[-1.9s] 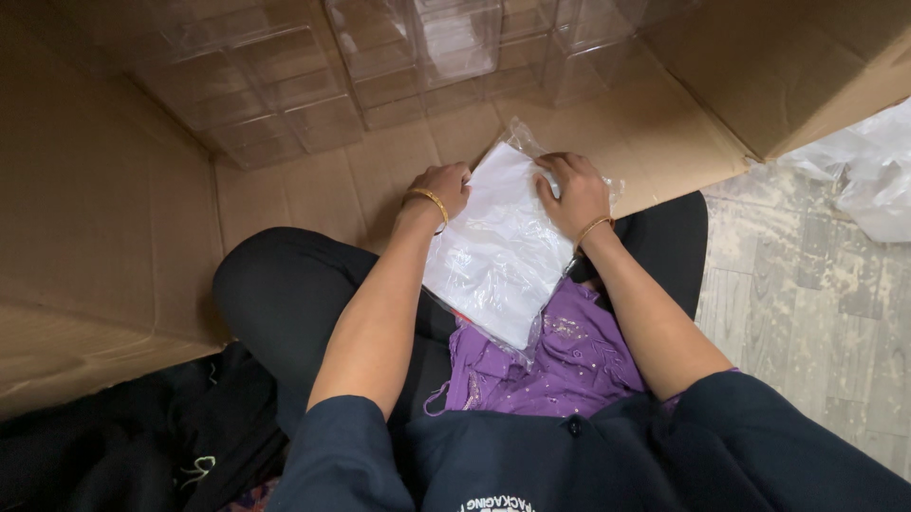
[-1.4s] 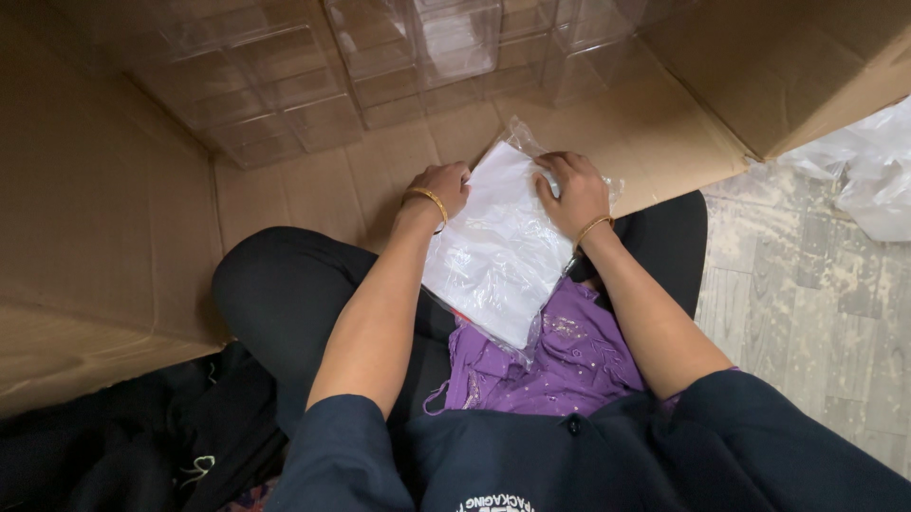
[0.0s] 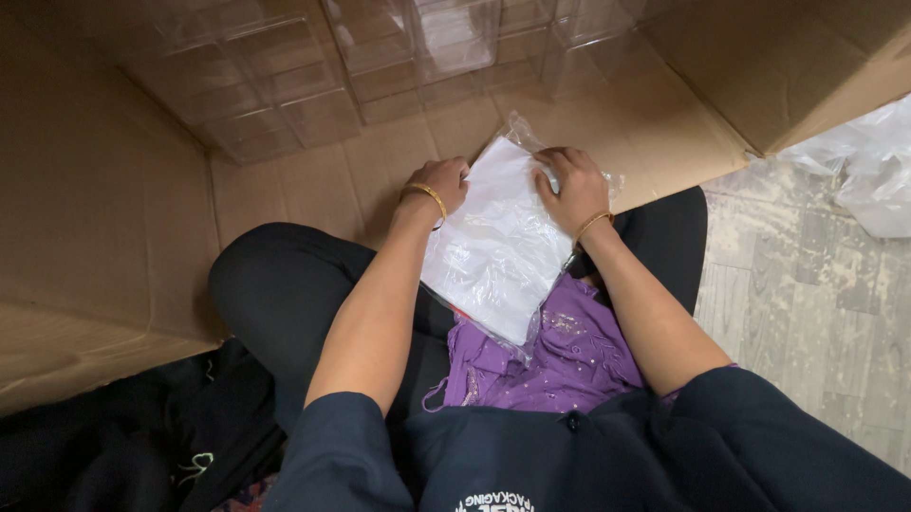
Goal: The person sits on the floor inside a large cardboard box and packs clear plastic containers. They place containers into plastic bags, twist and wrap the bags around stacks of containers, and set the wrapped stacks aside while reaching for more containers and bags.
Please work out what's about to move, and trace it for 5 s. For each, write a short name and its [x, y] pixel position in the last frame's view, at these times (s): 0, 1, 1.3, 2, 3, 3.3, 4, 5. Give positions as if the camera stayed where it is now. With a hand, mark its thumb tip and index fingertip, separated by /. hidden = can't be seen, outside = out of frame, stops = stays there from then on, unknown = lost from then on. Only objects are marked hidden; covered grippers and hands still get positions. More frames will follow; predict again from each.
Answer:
left hand: [465, 184]/[462, 176] [468, 180]/[477, 174] [470, 182]/[480, 179] [472, 184]/[482, 177] [492, 196]/[493, 184] [496, 194]/[492, 184] [482, 184]/[491, 179] [481, 184]/[490, 177]
right hand: [539, 173]/[539, 158] [545, 237]/[537, 230] [543, 222]/[524, 206] [542, 222]/[509, 191] [510, 203]/[509, 184] [517, 195]/[517, 188] [516, 198]/[506, 187] [553, 200]/[556, 190]

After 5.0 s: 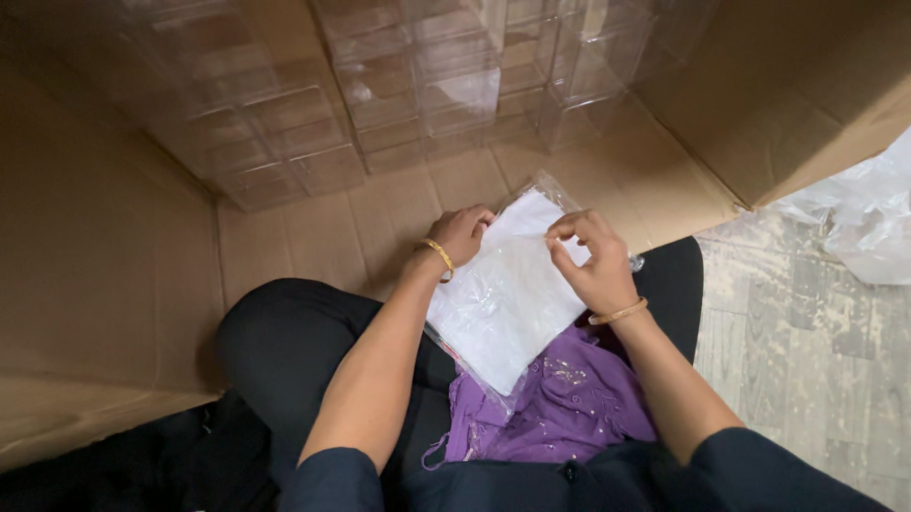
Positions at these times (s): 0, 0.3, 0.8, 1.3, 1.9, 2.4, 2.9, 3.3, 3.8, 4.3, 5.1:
wrapped pack of white plastic bags: [512, 289] [510, 286] [517, 280] [516, 274] [519, 277] [517, 275] [532, 267] [533, 266] [539, 263] [543, 264] [522, 282]
left hand: [480, 225]/[489, 219] [476, 218]/[478, 193] [514, 283]/[458, 212] [504, 292]/[454, 224] [507, 300]/[463, 228] [519, 294]/[470, 220] [563, 282]/[504, 212] [558, 279]/[506, 211] [550, 273]/[504, 207] [552, 269]/[501, 204] [488, 273]/[488, 264]
right hand: [551, 246]/[554, 237] [549, 234]/[550, 226] [538, 238]/[525, 232] [517, 248]/[511, 254] [511, 263]/[514, 266] [545, 220]/[549, 231] [595, 232]/[588, 243] [617, 244]/[602, 256] [680, 266]/[662, 276] outside [786, 362]/[812, 359]

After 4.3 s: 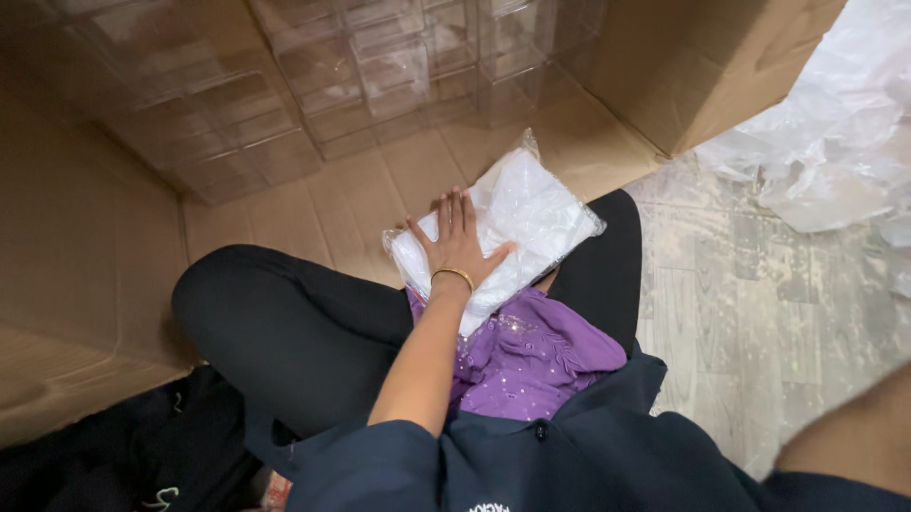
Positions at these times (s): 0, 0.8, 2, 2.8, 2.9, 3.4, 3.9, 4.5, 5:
wrapped pack of white plastic bags: [501, 239] [487, 261] [475, 277] [480, 285] [481, 285] [483, 285] [478, 275] [478, 285] [478, 285]
left hand: [515, 248]/[462, 190] [456, 258]/[457, 252] [438, 272]/[433, 267] [448, 293]/[428, 295] [448, 293]/[426, 295] [447, 292]/[427, 287] [471, 293]/[440, 208] [361, 159]/[379, 141] [428, 208]/[431, 193]
right hand: [883, 231]/[855, 230] [745, 319]/[768, 313] [459, 236]/[461, 200] [463, 250]/[463, 210] [464, 252]/[462, 206] [469, 251]/[459, 218] [484, 247]/[480, 225] [477, 181]/[466, 173] [468, 182]/[458, 118]

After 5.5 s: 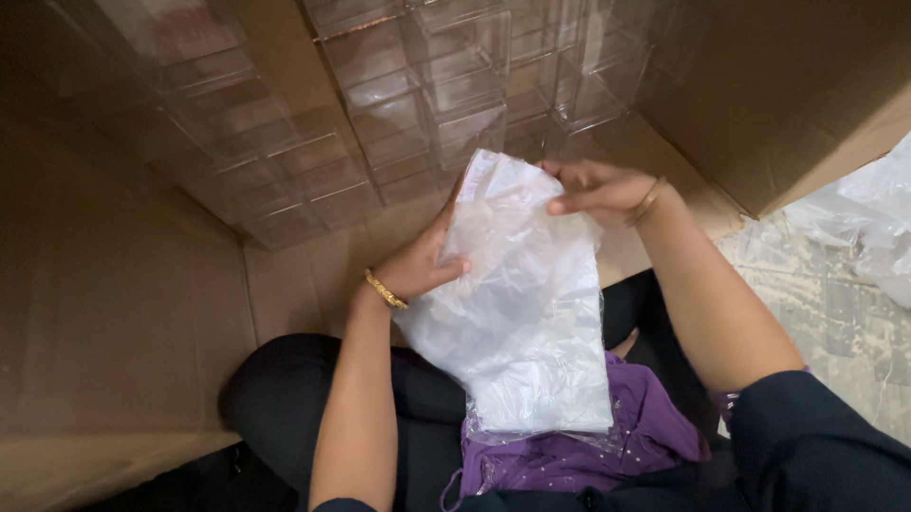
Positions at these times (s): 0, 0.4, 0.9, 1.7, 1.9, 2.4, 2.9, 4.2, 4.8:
loose bunch of translucent bags: [488, 263] [475, 270] [487, 250] [492, 235] [488, 248] [399, 196] [423, 187] [386, 287] [404, 253]
single translucent plastic bag: hidden hidden hidden hidden hidden [485, 136] [486, 172] [488, 258] [529, 291]
clear plastic container: hidden hidden hidden hidden hidden hidden [472, 93] [478, 196] [510, 225]
left hand: [471, 270]/[467, 186] [466, 269]/[455, 174] [485, 189]/[476, 154] [456, 163]/[458, 157] [458, 161]/[470, 166] [415, 67]/[399, 53] [417, 89]/[417, 80] [434, 197]/[437, 186] [469, 203]/[468, 194]
right hand: [555, 214]/[526, 187] [521, 232]/[517, 228] [499, 219]/[507, 217] [524, 155]/[515, 150] [527, 149]/[519, 144] [535, 24]/[523, 13] [525, 82]/[514, 67] [519, 183]/[514, 173] [538, 203]/[514, 203]

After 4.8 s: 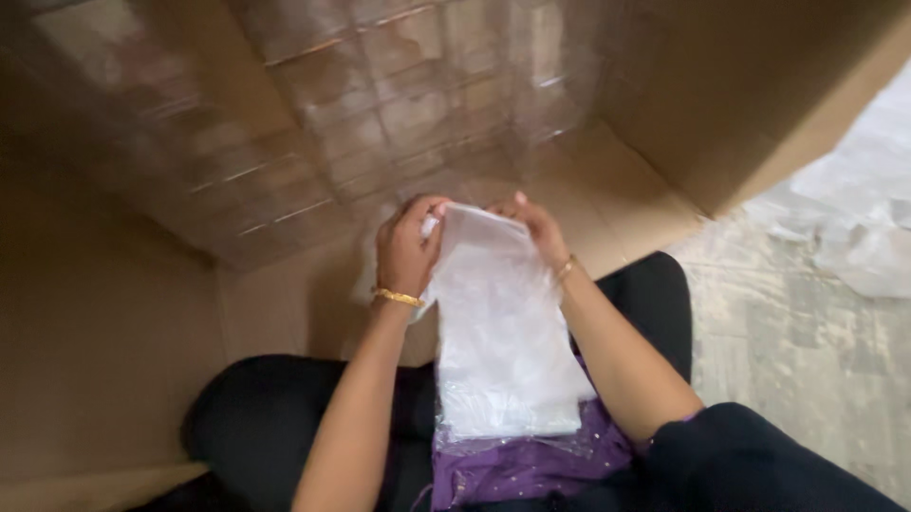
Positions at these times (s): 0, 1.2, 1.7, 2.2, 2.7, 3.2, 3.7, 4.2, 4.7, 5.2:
loose bunch of translucent bags: [376, 267] [449, 319] [456, 312] [449, 313] [416, 340] [415, 338] [419, 342] [401, 318] [412, 329] [414, 324]
single translucent plastic bag: hidden hidden hidden hidden [496, 295] [486, 283] [504, 309] [485, 342] [832, 209] hidden
clear plastic container: hidden [435, 201] [435, 201] [435, 201] [435, 201] [464, 216] [493, 266] [517, 305] [856, 218] hidden
left hand: [438, 215]/[437, 206] [418, 223]/[443, 230] [459, 238]/[463, 232] [461, 237]/[467, 236] [447, 249]/[437, 253] [429, 233]/[423, 235] [454, 262]/[461, 258] [474, 253]/[481, 249] [428, 247]/[435, 246] [435, 250]/[440, 247]
right hand: [508, 211]/[485, 212] [512, 273]/[526, 240] [489, 262]/[488, 250] [500, 230]/[491, 222] [522, 220]/[512, 213] [512, 215]/[500, 195] [536, 264]/[530, 251] [528, 276]/[502, 284] outside/[905, 228] [787, 152]/[803, 134]

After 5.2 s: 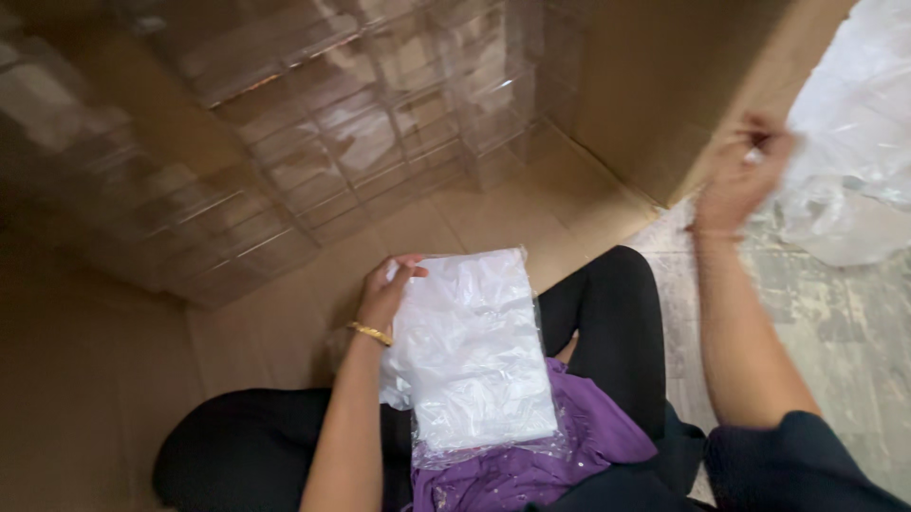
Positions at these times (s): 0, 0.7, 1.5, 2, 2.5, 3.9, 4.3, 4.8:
clear plastic container: hidden [455, 106] [402, 214] stops
clear plastic container: hidden hidden [561, 11] [404, 249] [426, 213] [425, 274] [428, 276] [434, 279]
left hand: [411, 266]/[417, 262] [371, 250]/[372, 240] [385, 253]/[372, 230] [388, 252]/[379, 225] [359, 238]/[398, 231] [406, 252]/[422, 253] [409, 257]/[421, 254] [405, 255]/[410, 252]
right hand: [736, 134]/[749, 115] [439, 132]/[472, 59] [557, 21]/outside [404, 278]/[406, 218] [466, 227]/[462, 191] [442, 328]/[425, 223] [446, 334]/[427, 228] [436, 316]/[442, 222]

